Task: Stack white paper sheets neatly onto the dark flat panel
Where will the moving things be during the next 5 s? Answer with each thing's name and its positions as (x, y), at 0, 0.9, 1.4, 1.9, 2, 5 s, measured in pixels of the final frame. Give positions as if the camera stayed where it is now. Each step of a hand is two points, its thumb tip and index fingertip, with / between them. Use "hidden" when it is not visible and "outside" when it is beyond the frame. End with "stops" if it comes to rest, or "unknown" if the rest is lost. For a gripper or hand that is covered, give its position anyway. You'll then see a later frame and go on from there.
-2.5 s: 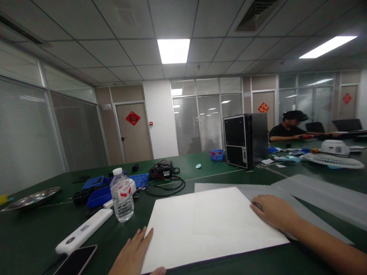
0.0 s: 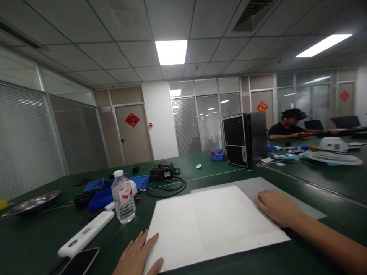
translucent white sheet: hidden (209, 223) (207, 223) (207, 223) (206, 221) (219, 218)
opaque white sheet: (206, 225) (206, 225) (206, 225) (207, 224) (206, 221) (325, 192)
left hand: (159, 259)/(157, 235) (164, 271)/(156, 235) stops

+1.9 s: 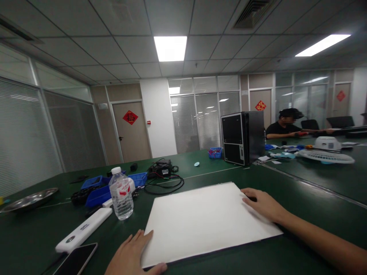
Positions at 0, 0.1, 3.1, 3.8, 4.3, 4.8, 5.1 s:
translucent white sheet: (204, 219) (204, 219) (204, 219) (204, 219) (309, 193) (245, 208) (224, 212)
translucent white sheet: (204, 219) (203, 217) (215, 214) (203, 224) stops
opaque white sheet: (204, 220) (203, 217) (323, 192) stops
right hand: (245, 198)/(241, 192) (248, 191)/(243, 184) (215, 250)/(200, 235) (281, 182)/(284, 181) (275, 187)/(270, 186) (240, 211)/(237, 203) (248, 200)/(246, 197)

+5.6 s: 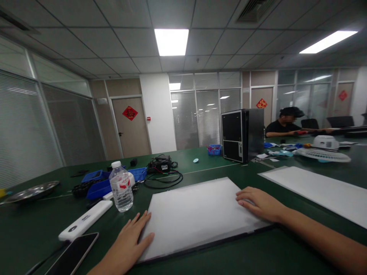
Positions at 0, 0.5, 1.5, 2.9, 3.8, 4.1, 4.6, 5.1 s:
translucent white sheet: (321, 190) (324, 191) (241, 200) (200, 215) hidden hidden hidden hidden
opaque white sheet: (317, 187) (317, 187) (317, 187) (321, 191) (246, 201) (220, 204) (197, 210) (200, 213)
right hand: (240, 203)/(236, 202) (278, 183)/(287, 186) (249, 192)/(251, 193) (279, 185)/(282, 188) unknown

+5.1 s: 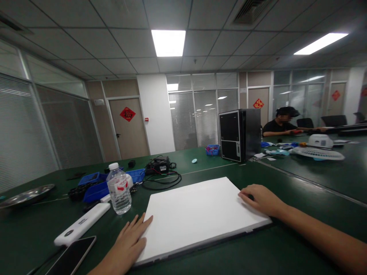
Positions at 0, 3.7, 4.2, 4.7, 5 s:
translucent white sheet: (198, 215) (198, 215) (198, 215) (295, 187) (296, 191)
opaque white sheet: (198, 214) (283, 184) (199, 211) (199, 215) (201, 217)
right hand: (240, 196)/(240, 199) (274, 188)/(266, 180) (205, 243)/(202, 235) (252, 186)/(253, 183) (252, 186)/(251, 181)

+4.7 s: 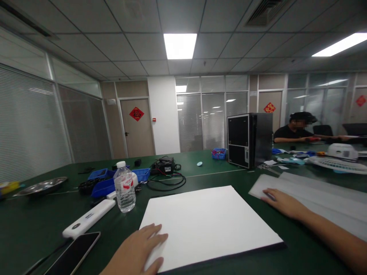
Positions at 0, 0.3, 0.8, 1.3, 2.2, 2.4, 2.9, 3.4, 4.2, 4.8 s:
translucent white sheet: hidden hidden (321, 206) (321, 206) (321, 206) (320, 209) (327, 206) (251, 211) (208, 221) (206, 226)
translucent white sheet: (313, 202) (314, 207) (280, 212) (219, 216) (206, 223) (206, 225) (206, 225) hidden hidden hidden
left hand: (159, 260)/(167, 237) (159, 256)/(165, 235) (148, 232)/(147, 215) (148, 230)/(151, 214) (150, 233)/(151, 216) (149, 234)/(151, 217) (150, 235)/(152, 219) (150, 235)/(152, 218) (152, 233)/(153, 217) (147, 231)/(153, 217)
right hand: (262, 196)/(263, 193) (261, 196)/(260, 191) (241, 198)/(236, 189) (233, 216)/(229, 212) (237, 215)/(229, 203) (266, 195)/(270, 186) (282, 195)/(279, 198) (243, 205)/(241, 202) (239, 231)/(230, 226) (266, 196)/(270, 191)

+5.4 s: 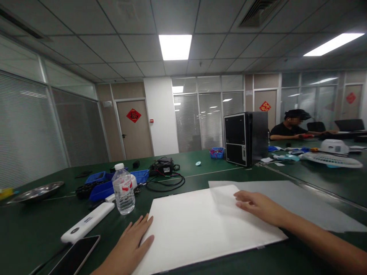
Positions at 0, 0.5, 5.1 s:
translucent white sheet: (275, 205) (229, 214) (243, 207)
left hand: (152, 236)/(153, 218) (152, 234)/(153, 217) (167, 252)/(181, 232)
right hand: (241, 198)/(237, 192) (241, 197)/(242, 196) (223, 222)/(212, 222)

